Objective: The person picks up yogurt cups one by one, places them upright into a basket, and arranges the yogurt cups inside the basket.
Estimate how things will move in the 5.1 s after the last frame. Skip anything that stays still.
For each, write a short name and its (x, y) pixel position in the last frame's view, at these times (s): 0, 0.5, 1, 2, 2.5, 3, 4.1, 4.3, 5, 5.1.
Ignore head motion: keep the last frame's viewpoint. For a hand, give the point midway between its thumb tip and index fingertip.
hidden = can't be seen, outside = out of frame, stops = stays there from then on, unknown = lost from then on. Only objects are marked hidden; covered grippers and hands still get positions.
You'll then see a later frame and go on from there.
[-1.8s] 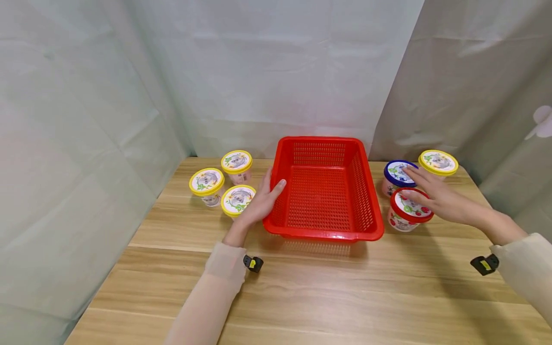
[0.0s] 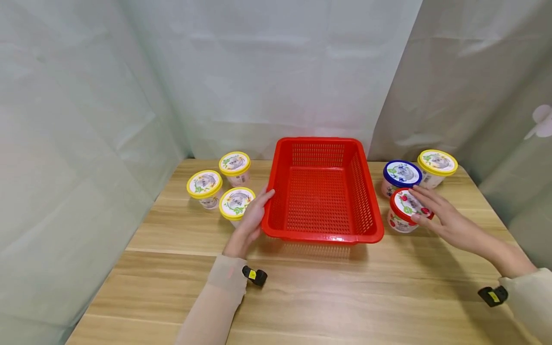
red-lidded yogurt cup: (409, 211) (409, 211) (409, 211) (409, 211) (408, 211) (408, 210) (418, 196) (413, 190) (387, 159) (380, 155)
right hand: (403, 205) (399, 209) (399, 208) (398, 207) (399, 208) (399, 208) (412, 195) (407, 188) (380, 156) (373, 151)

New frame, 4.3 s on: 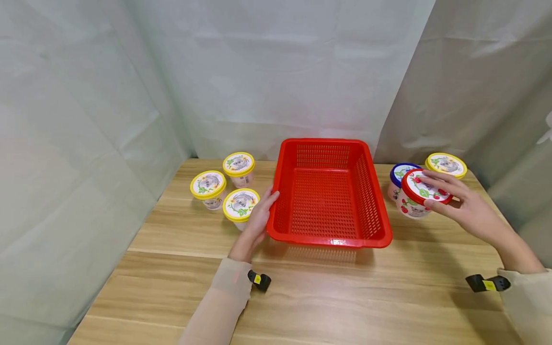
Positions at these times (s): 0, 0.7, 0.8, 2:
red-lidded yogurt cup: (423, 194) (396, 161) (389, 157) (344, 143)
right hand: (416, 192) (388, 158) (382, 153) (333, 135)

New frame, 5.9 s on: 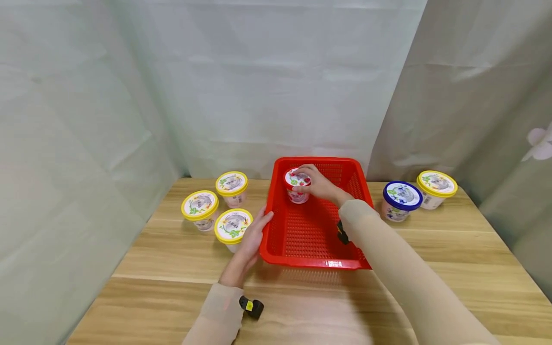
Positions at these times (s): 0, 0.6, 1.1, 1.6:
right hand: (284, 182) (284, 181) (287, 176) (295, 159)

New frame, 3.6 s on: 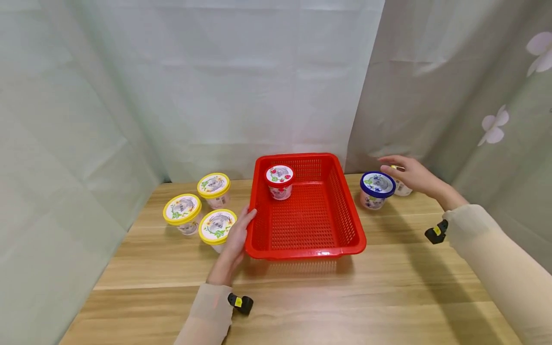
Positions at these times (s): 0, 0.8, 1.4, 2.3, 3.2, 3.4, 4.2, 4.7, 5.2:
blue-lidded yogurt cup: (376, 191) (376, 191) (376, 191) (375, 190) (375, 190) (374, 190) (376, 186) (375, 178) (377, 170)
right hand: (372, 165) (379, 178) (372, 182) (368, 187) (367, 188) (366, 187) (368, 182) (368, 174) (367, 165)

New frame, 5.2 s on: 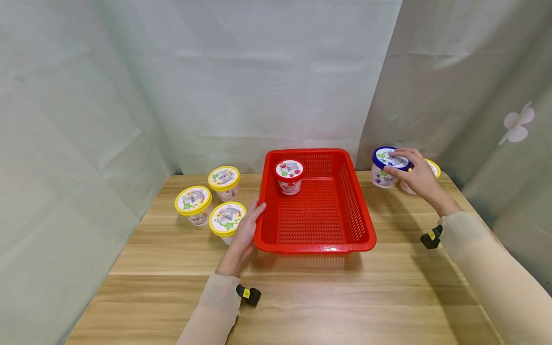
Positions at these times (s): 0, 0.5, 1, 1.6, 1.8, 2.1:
blue-lidded yogurt cup: (389, 167) (381, 156) (373, 151) (366, 146) (361, 144) (355, 142)
right hand: (379, 162) (373, 152) (364, 146) (357, 140) (352, 138) (346, 136)

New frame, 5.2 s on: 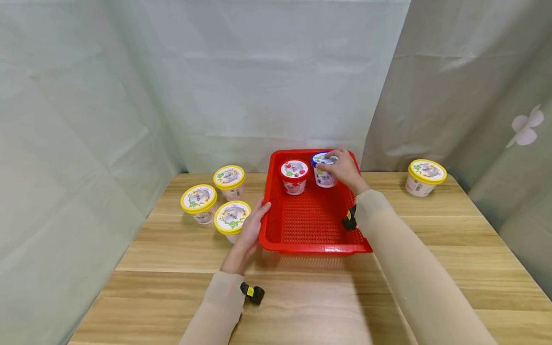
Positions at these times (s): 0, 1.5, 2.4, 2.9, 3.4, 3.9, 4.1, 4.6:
right hand: (313, 162) (312, 172) (312, 172) (320, 156) (345, 149) (363, 148) (369, 149) (384, 150)

